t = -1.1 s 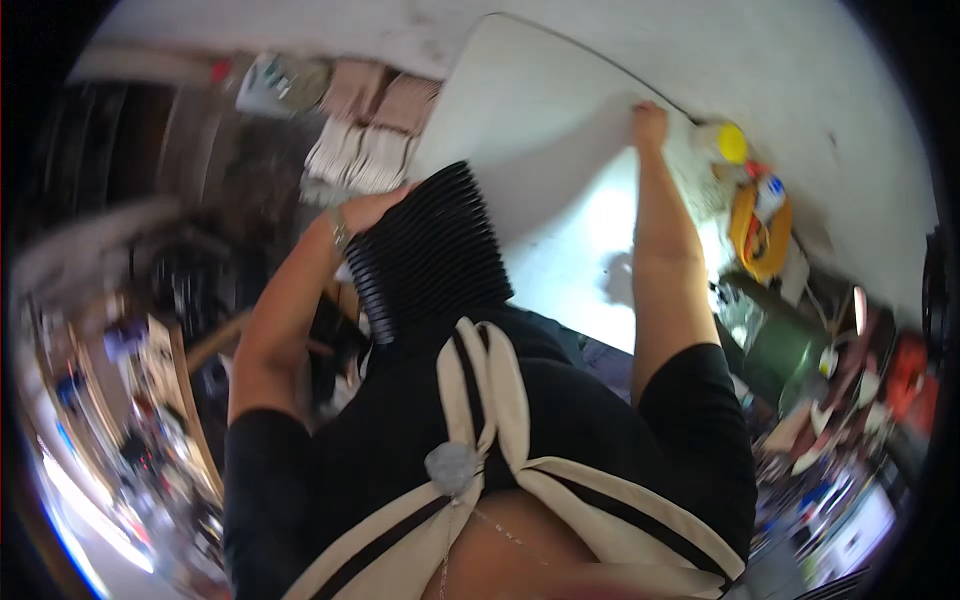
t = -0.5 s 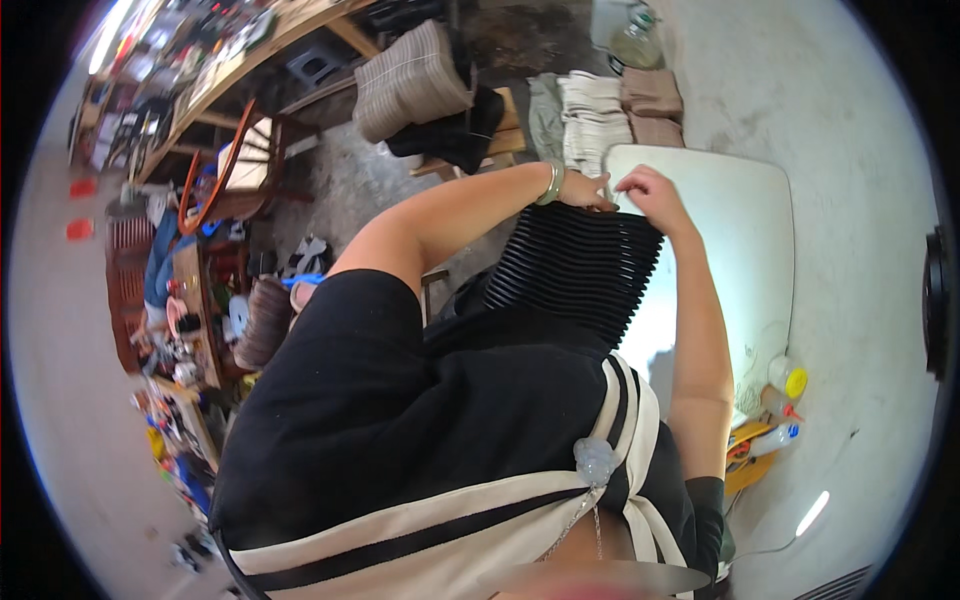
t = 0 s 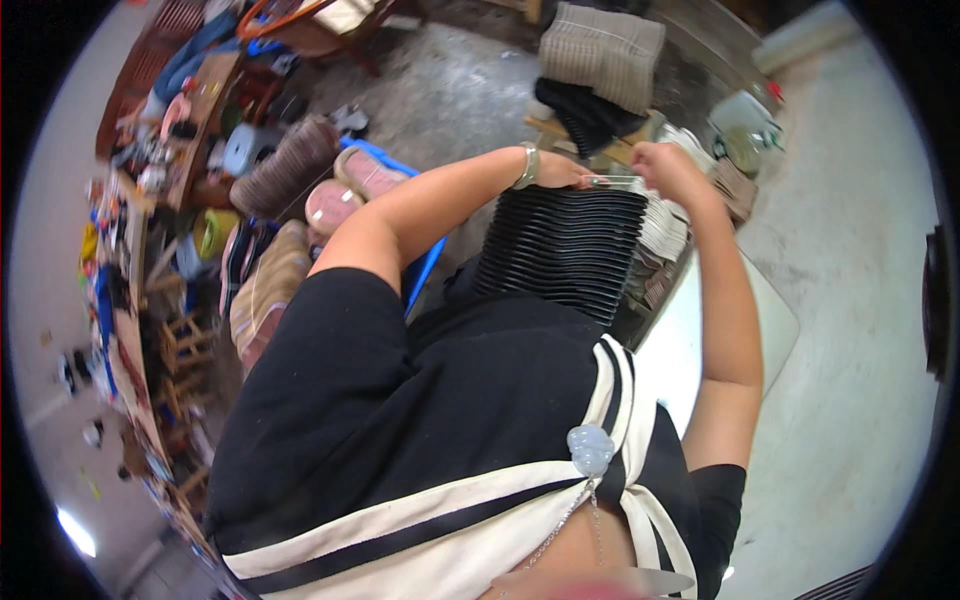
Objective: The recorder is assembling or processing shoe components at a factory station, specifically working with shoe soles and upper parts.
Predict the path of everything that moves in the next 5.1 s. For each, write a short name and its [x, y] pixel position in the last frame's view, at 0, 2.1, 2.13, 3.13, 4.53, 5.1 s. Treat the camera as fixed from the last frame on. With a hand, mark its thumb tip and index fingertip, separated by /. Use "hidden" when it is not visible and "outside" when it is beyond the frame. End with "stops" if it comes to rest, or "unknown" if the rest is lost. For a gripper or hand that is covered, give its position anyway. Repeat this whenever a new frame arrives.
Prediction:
bundle of black soles: [562, 252] [773, 362] [770, 354] hidden hidden hidden
thin white band: hidden hidden hidden [286, 208] [306, 199] [315, 195]
left hand: [590, 185]/[607, 186] [855, 349]/[866, 354] [846, 343]/[860, 343] [271, 359]/[265, 350] [266, 229]/[233, 218] [278, 215]/[257, 190]
right hand: [643, 170]/[639, 168] [736, 364]/[743, 385] [737, 359]/[743, 376] [352, 210]/[345, 200] [357, 151]/[363, 133] [344, 164]/[341, 137]

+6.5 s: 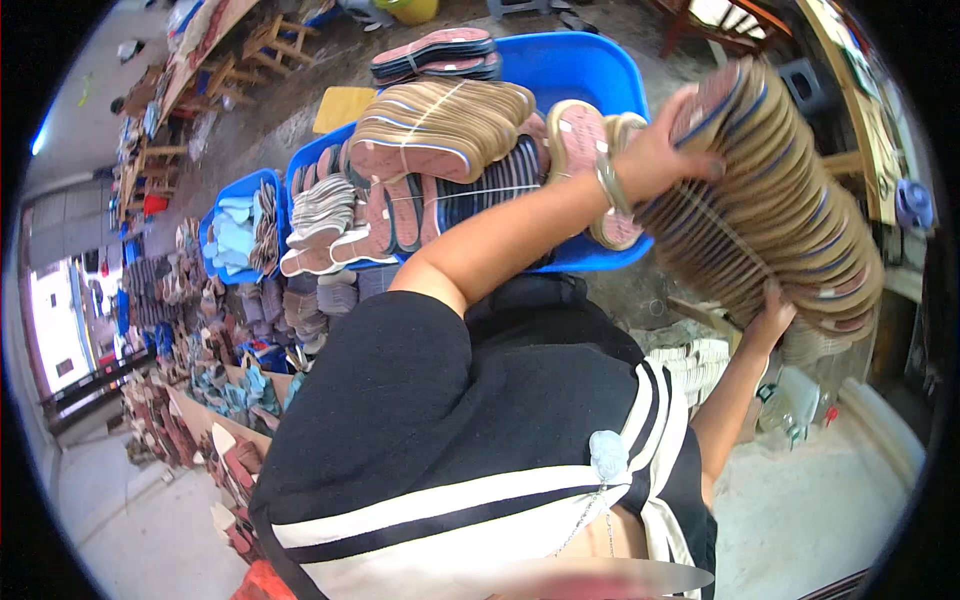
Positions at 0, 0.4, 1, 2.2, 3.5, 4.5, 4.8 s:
bundle of tan soles: [762, 207] [712, 470] [650, 497] [633, 480] [635, 539] [592, 566] [592, 566]
pink sole with tan rim: hidden hidden hidden hidden [600, 536] [542, 539] [539, 542]
thin white band: [726, 229] [695, 449] [642, 480] hidden hidden hidden hidden
left hand: [721, 181]/[695, 90] [724, 443]/[766, 396] [666, 475]/[698, 483] [695, 464]/[702, 454] [627, 537]/[631, 528] [547, 542]/[545, 535] [545, 552]/[542, 539]
right hand: [767, 277]/[780, 263] [675, 474]/[682, 467] [603, 485]/[592, 497] [645, 427]/[649, 423] [598, 536]/[598, 536] [537, 531]/[532, 540] [530, 532]/[542, 526]

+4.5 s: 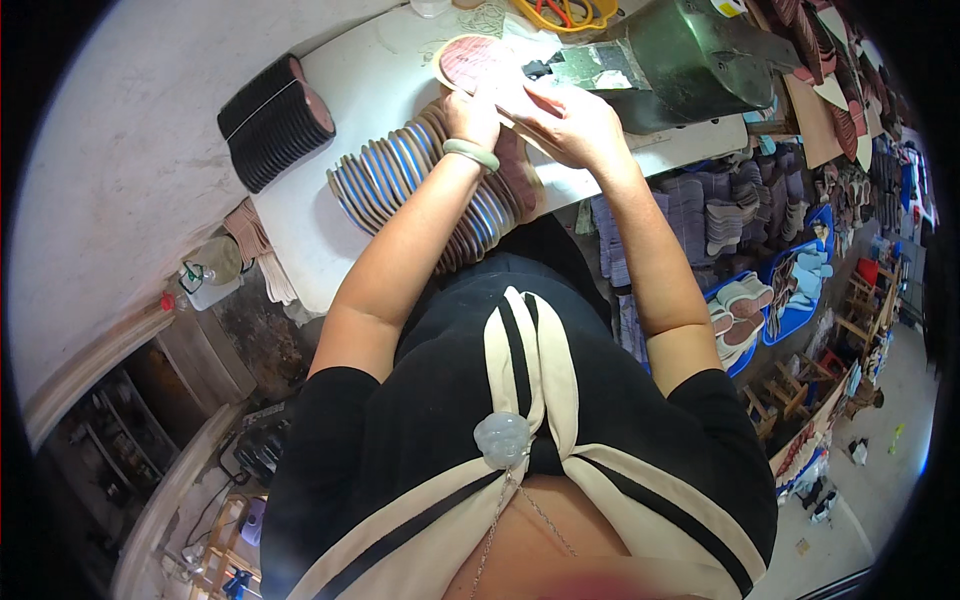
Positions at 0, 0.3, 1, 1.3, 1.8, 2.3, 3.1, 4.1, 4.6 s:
pink sole with tan rim: [502, 87] [507, 83] [452, 83] [440, 144] [537, 151] [503, 100] [483, 92] [516, 120] [462, 107]
left hand: [486, 77]/[491, 82] [478, 52]/[489, 69] [495, 84]/[498, 67] [503, 81]/[502, 63] [514, 77]/[496, 78] [481, 43]/[464, 26] [481, 84]/[488, 68] [500, 72]/[457, 68] [425, 77]/[386, 73]
right hand: [527, 117]/[525, 89] [549, 131]/[527, 136] [520, 93]/[508, 109] [525, 90]/[518, 112] [534, 220]/[512, 220] [514, 160]/[495, 168] [518, 94]/[503, 115] [539, 159]/[524, 146] [502, 137]/[487, 121]

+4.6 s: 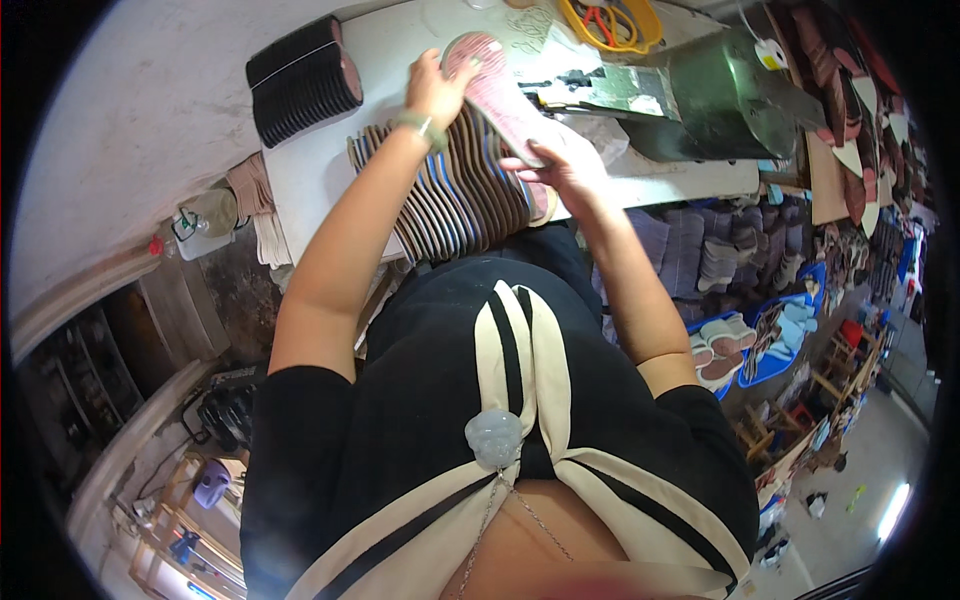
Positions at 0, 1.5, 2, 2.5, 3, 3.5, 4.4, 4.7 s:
pink sole with tan rim: [501, 102] [440, 45] stops
pink sole with tan rim: hidden [527, 94] [552, 79] [503, 75] [504, 151] [562, 134] [535, 90] [533, 92]
left hand: [470, 65]/[431, 52] [520, 95]/[523, 91] [535, 40]/[493, 13] [541, 79]/[545, 69] [545, 82]/[546, 69] [547, 62]/[515, 46] [536, 83]/[547, 68] [530, 87]/[536, 74]
right hand: [536, 139]/[523, 121] [529, 144]/[551, 99] [565, 130]/[548, 134] [557, 99]/[539, 115] [566, 134]/[545, 140] [549, 197]/[531, 199] [548, 110]/[533, 119] [558, 101]/[541, 119]

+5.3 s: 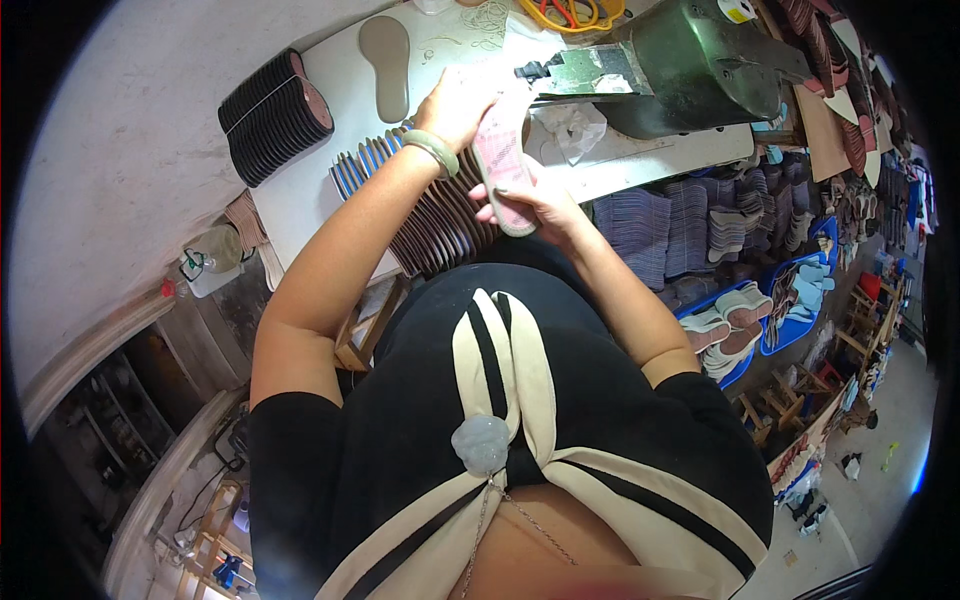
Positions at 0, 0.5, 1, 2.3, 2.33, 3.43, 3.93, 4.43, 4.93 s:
pink sole with tan rim: [506, 156] [505, 104] [343, 79] [341, 95] stops
pink sole with tan rim: hidden hidden hidden [499, 98] [501, 98] [451, 101] [463, 97] [480, 80] [467, 195]
left hand: [510, 101]/[490, 69] [484, 61]/[448, 55] [360, 218]/[358, 216] [484, 79]/[491, 82] [483, 78]/[489, 82] [485, 123]/[469, 93] [497, 113]/[484, 85] [495, 83]/[499, 62] [483, 174]/[483, 166]
right hand: [502, 173]/[489, 164] [548, 140]/[531, 135] [380, 130]/[386, 95] [532, 125]/[527, 99] [540, 124]/[536, 103] [527, 137]/[518, 142] [517, 138]/[499, 149] [512, 106]/[494, 121] [520, 147]/[502, 139]

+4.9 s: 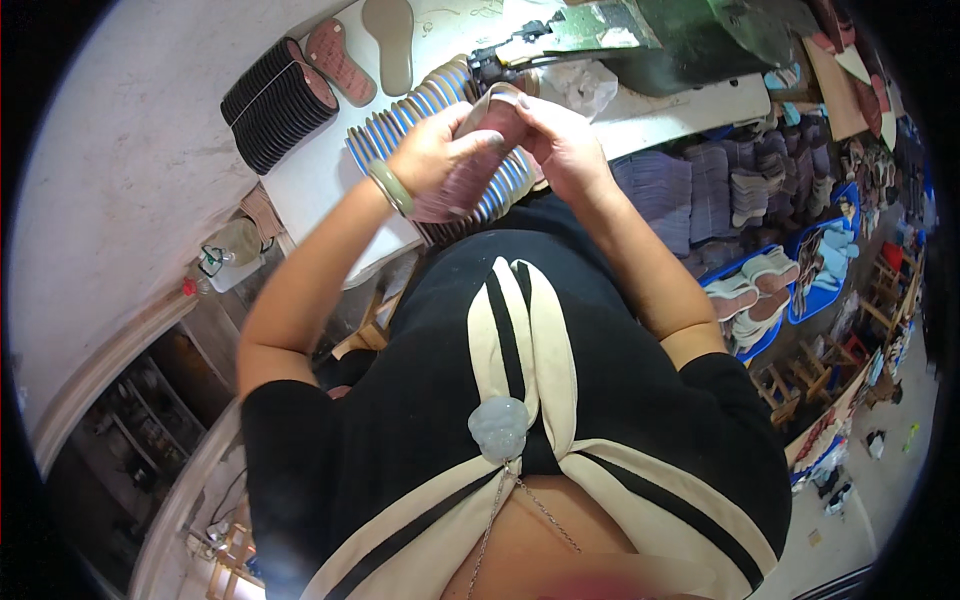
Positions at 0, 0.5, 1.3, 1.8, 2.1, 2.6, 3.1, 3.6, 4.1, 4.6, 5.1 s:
pink sole with tan rim: [477, 157] [499, 203] [498, 170] [450, 68] [480, 44] [451, 82] [468, 130] [519, 125] [516, 94] [505, 64] [485, 51]
left hand: [492, 135]/[491, 127] [497, 206]/[511, 203] [493, 148]/[495, 164] [491, 77]/[479, 46] [500, 48]/[502, 26] [501, 48]/[496, 26] [505, 50]/[500, 27] [512, 44]/[488, 32] [509, 19]/[496, 17] [449, 5]/[421, 3] [497, 43]/[516, 19]
right hand: [528, 104]/[508, 98] [529, 141]/[509, 145] [525, 126]/[510, 128] [506, 102]/[498, 119] [511, 66]/[497, 83] [522, 55]/[515, 73] [525, 71]/[512, 90] [537, 82]/[538, 89] [543, 68]/[541, 69] [508, 103]/[494, 118] [513, 65]/[505, 80]

